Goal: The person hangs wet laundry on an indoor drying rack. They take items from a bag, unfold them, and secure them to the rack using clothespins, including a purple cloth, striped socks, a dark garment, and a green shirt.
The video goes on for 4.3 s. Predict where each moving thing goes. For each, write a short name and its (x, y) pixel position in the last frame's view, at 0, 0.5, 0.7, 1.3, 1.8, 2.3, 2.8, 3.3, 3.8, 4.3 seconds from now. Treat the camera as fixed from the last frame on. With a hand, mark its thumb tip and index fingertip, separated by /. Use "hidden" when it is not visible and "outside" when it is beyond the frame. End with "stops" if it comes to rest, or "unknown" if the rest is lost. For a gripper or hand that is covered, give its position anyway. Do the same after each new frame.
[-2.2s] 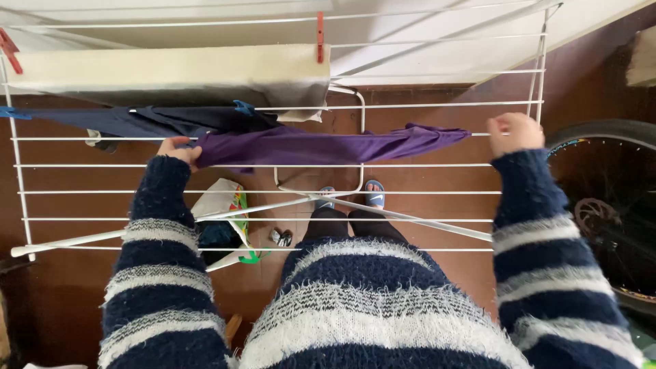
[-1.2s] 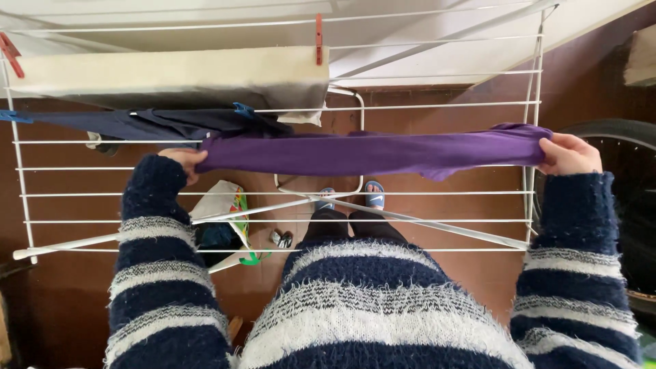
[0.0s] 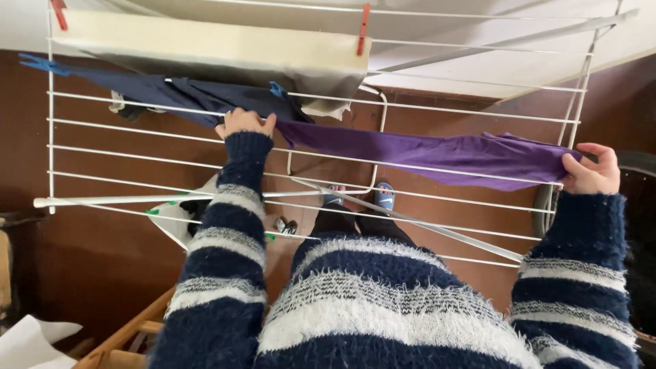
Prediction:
purple T-shirt: (420, 154) (413, 141) (399, 141) (392, 144) (400, 135) (401, 151) (406, 137) (402, 152) (405, 143) (407, 147)
left hand: (274, 118)/(263, 125) (258, 104)/(257, 112) (228, 100)/(230, 111) (240, 114)/(224, 100) (248, 118)/(239, 107) (257, 130)/(258, 123) (254, 110)/(255, 108) (262, 128)/(262, 124) (258, 110)/(257, 109) (257, 111)/(260, 112)
right hand: (564, 156)/(579, 149) (572, 155)/(581, 152) (568, 160)/(573, 156) (554, 143)/(569, 145) (549, 156)/(563, 151) (544, 162)/(548, 153) (563, 144)/(559, 142) (544, 155)/(546, 150) (556, 140)/(559, 136) (563, 137)/(563, 133)

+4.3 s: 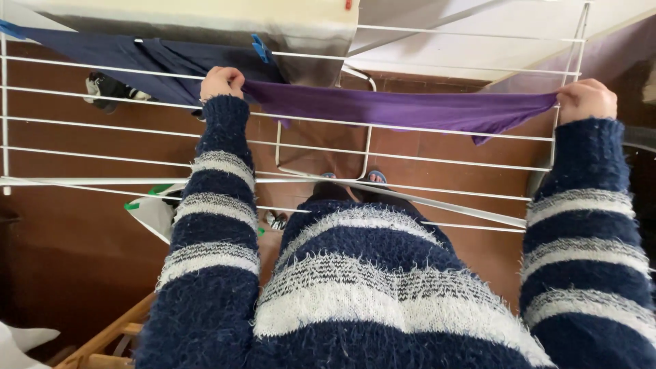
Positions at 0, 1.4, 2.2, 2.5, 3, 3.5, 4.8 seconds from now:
left hand: (238, 78)/(242, 80) (246, 88)/(239, 79) (254, 94)/(251, 92) (239, 100)/(237, 82) (275, 274)/(273, 273) outside outside
right hand: (561, 94)/(561, 90) (557, 116)/(569, 109) (556, 122)/(561, 110) (541, 121)/(576, 105) (304, 165)/(304, 160) outside outside

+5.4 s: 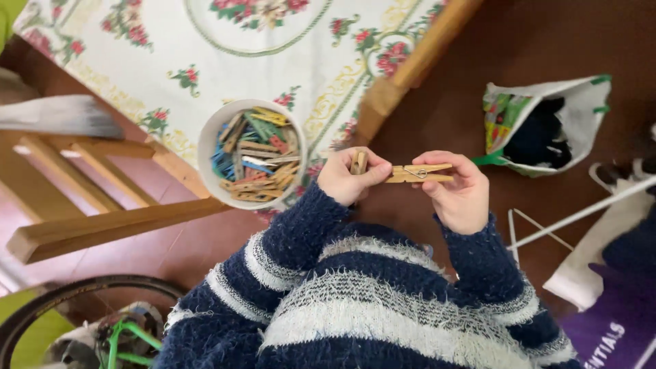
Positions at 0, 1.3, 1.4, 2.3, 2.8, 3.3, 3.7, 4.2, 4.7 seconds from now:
wooden clothespin: (420, 173) outside outside outside outside outside stops
wooden clothespin: (359, 163) hidden hidden hidden hidden outside outside outside outside
left hand: (391, 167)/(386, 167) outside outside outside outside outside outside outside outside
right hand: (426, 181)/(431, 160) outside outside outside outside outside outside outside outside

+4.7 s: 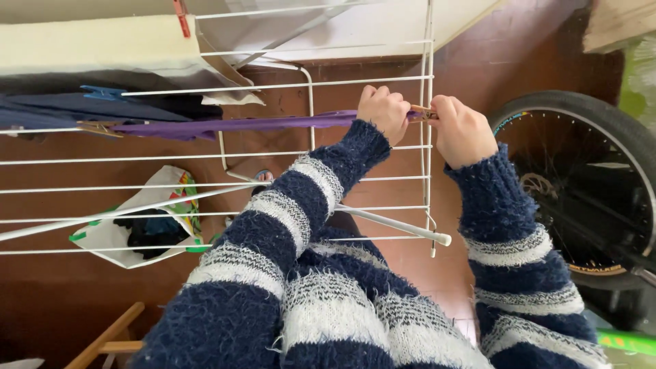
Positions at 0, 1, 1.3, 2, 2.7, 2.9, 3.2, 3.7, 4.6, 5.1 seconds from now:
wooden clothespin: (423, 114) (410, 115) (412, 115) (324, 190) hidden hidden hidden hidden hidden hidden
gray and black striped sock: hidden (234, 225) (234, 225) (234, 225) (234, 225) (234, 225) (240, 228) (248, 233) (180, 263) (171, 266)
left hand: (407, 118)/(402, 114) (399, 117)/(398, 112) (357, 112)/(361, 107) (203, 259)/(198, 256) (190, 298)/(187, 299) (197, 279)/(192, 279) (204, 258)/(200, 259) (192, 260)/(189, 256) (183, 261)/(184, 256) (172, 266)/(173, 256)
right hand: (430, 117)/(438, 108) (411, 125)/(421, 87) (412, 121)/(422, 90) (244, 237)/(238, 239) (238, 229)/(238, 227) (242, 217)/(243, 216) (241, 217)/(244, 214) (252, 223)/(253, 227) (180, 210)/(174, 204) (168, 198)/(164, 199)

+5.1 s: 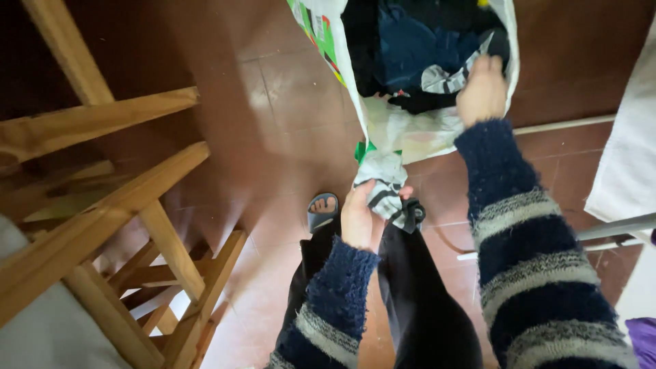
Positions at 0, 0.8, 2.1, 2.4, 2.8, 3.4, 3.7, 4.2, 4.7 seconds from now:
gray and black striped sock: (386, 193) (356, 240) hidden hidden hidden hidden outside outside outside
gray and black striped sock: (456, 72) (427, 134) hidden hidden hidden hidden outside outside outside
left hand: (375, 180)/(389, 165) (385, 227)/(363, 203) unknown
right hand: (473, 79)/(473, 68) (499, 146)/(493, 150) unknown

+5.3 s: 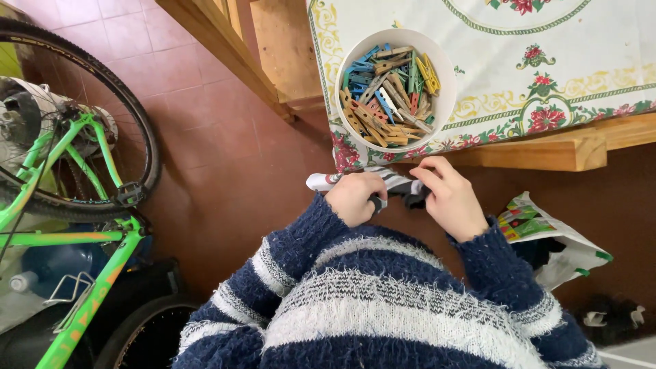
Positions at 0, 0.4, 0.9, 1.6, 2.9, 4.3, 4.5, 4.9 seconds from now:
gray and black striped sock: (381, 187) (366, 199) (391, 180) (374, 172) (412, 175) outside outside outside
gray and black striped sock: (413, 191) (397, 199) (399, 182) (381, 177) (425, 180) outside outside outside
orange-red clothespin: hidden hidden (377, 111) (369, 104) (489, 196) outside outside outside
left hand: (374, 198)/(382, 201) (362, 191)/(371, 193) (373, 202)/(379, 198) (361, 189)/(366, 183) (400, 204)/(415, 192) outside outside outside
right hand: (430, 184)/(413, 172) (406, 192)/(400, 185) (392, 188)/(403, 194) (373, 115)/(369, 102) (447, 196)/(467, 176) outside outside outside

